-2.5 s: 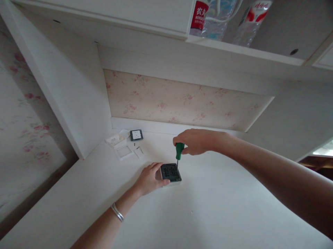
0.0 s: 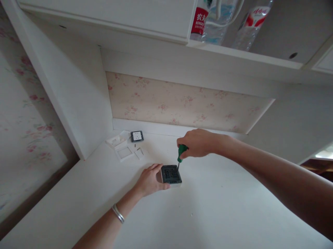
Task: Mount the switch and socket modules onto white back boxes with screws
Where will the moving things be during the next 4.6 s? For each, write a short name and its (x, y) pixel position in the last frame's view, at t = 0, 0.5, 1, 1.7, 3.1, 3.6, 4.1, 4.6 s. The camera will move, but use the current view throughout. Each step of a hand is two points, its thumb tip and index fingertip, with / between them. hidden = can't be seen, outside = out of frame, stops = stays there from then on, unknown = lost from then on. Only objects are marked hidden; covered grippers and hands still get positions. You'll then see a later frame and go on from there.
green-handled screwdriver: (181, 156) (180, 155) (180, 156) (179, 155) (187, 157) stops
right hand: (181, 158)/(181, 149) (177, 157)/(183, 148) (181, 155)/(182, 148) (185, 155)/(178, 149) (186, 150)/(196, 149) (191, 152)/(198, 153) (188, 152)/(196, 153) (188, 151)/(196, 152)

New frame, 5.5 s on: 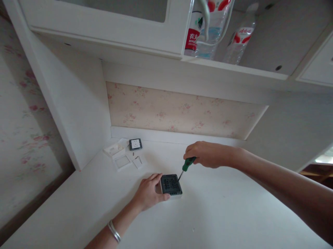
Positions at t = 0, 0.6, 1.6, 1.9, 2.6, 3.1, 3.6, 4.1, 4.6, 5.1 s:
green-handled screwdriver: (186, 166) (182, 166) (177, 163) (180, 164) (180, 163) (180, 167) (179, 166) (179, 168) (179, 172) (191, 163)
right hand: (194, 162)/(193, 166) (187, 167)/(187, 164) (184, 172)/(178, 166) (182, 164)/(184, 160) (183, 168)/(175, 156) (192, 166)/(186, 173) (190, 165)/(183, 169) (180, 166)/(179, 156) (173, 168)/(185, 159) (190, 153)/(192, 152)

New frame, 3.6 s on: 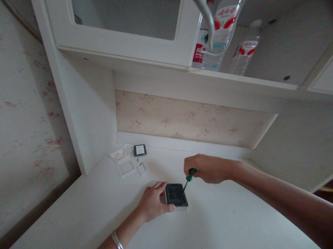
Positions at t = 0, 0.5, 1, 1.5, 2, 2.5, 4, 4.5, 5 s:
green-handled screwdriver: (189, 177) (188, 177) (187, 178) (193, 168) (208, 192) (200, 203) (191, 203) stops
white switch rocker: (142, 169) (142, 169) (142, 169) (142, 169) (142, 169) (144, 170) (171, 188) (173, 193) (170, 193)
left hand: (174, 210)/(170, 183) (174, 209)/(170, 182) (174, 209)/(170, 183) (175, 209)/(170, 183) (151, 177)/(150, 171) (149, 175)/(149, 172) (173, 198)/(171, 179) (175, 204)/(173, 183) (173, 205)/(171, 185)
right hand: (197, 175)/(190, 179) (187, 175)/(186, 164) (180, 177)/(192, 168) (197, 162)/(199, 161) (215, 196)/(212, 191) (205, 213)/(200, 203) (191, 185)/(187, 183) (185, 195)/(181, 189) (184, 200)/(181, 190)

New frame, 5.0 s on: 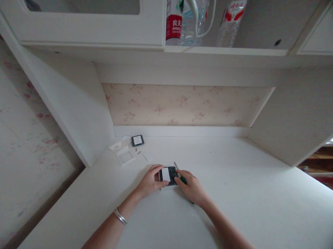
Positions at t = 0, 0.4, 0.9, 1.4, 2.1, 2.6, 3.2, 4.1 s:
right hand: (177, 178)/(175, 171) (177, 179)/(175, 172) (177, 179)/(174, 172) (177, 179)/(175, 170) (171, 186)/(164, 179) (171, 186)/(163, 181) (169, 185)/(164, 182) (168, 183)/(165, 182)

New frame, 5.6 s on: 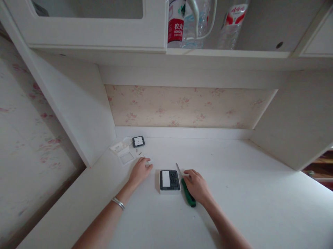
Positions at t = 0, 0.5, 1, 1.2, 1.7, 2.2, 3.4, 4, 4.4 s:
white switch rocker: (148, 157) (149, 158) (170, 176) (173, 179) stops
left hand: (152, 165)/(152, 160) (152, 162)/(146, 151) (171, 187)/(167, 164) (174, 190)/(171, 168) (165, 181)/(163, 169) (165, 182)/(165, 170) stops
right hand: (187, 176)/(183, 173) (187, 173)/(184, 173) (179, 176)/(176, 169) (177, 178)/(174, 171) (178, 176)/(175, 170) (179, 177)/(172, 173) (171, 184)/(170, 174) (174, 183)/(170, 177) (174, 184)/(170, 174)

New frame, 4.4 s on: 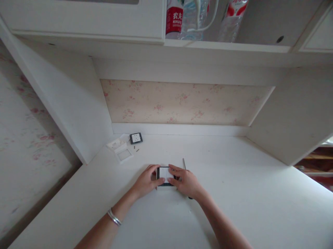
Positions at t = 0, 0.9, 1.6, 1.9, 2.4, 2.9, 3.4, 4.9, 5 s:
white square faceplate frame: (124, 154) (124, 154) (124, 155) (136, 153) (164, 168) (165, 175) stops
left hand: (164, 179)/(163, 166) (164, 179)/(162, 166) (124, 162)/(123, 160) (135, 161)/(135, 161) (159, 176)/(161, 174) (162, 184)/(164, 178) (159, 190)/(159, 164) stops
right hand: (171, 180)/(167, 170) (178, 169)/(175, 165) (181, 170)/(179, 175) (181, 169)/(179, 175) (182, 168)/(179, 165) (173, 184)/(171, 168) (173, 189)/(172, 167) stops

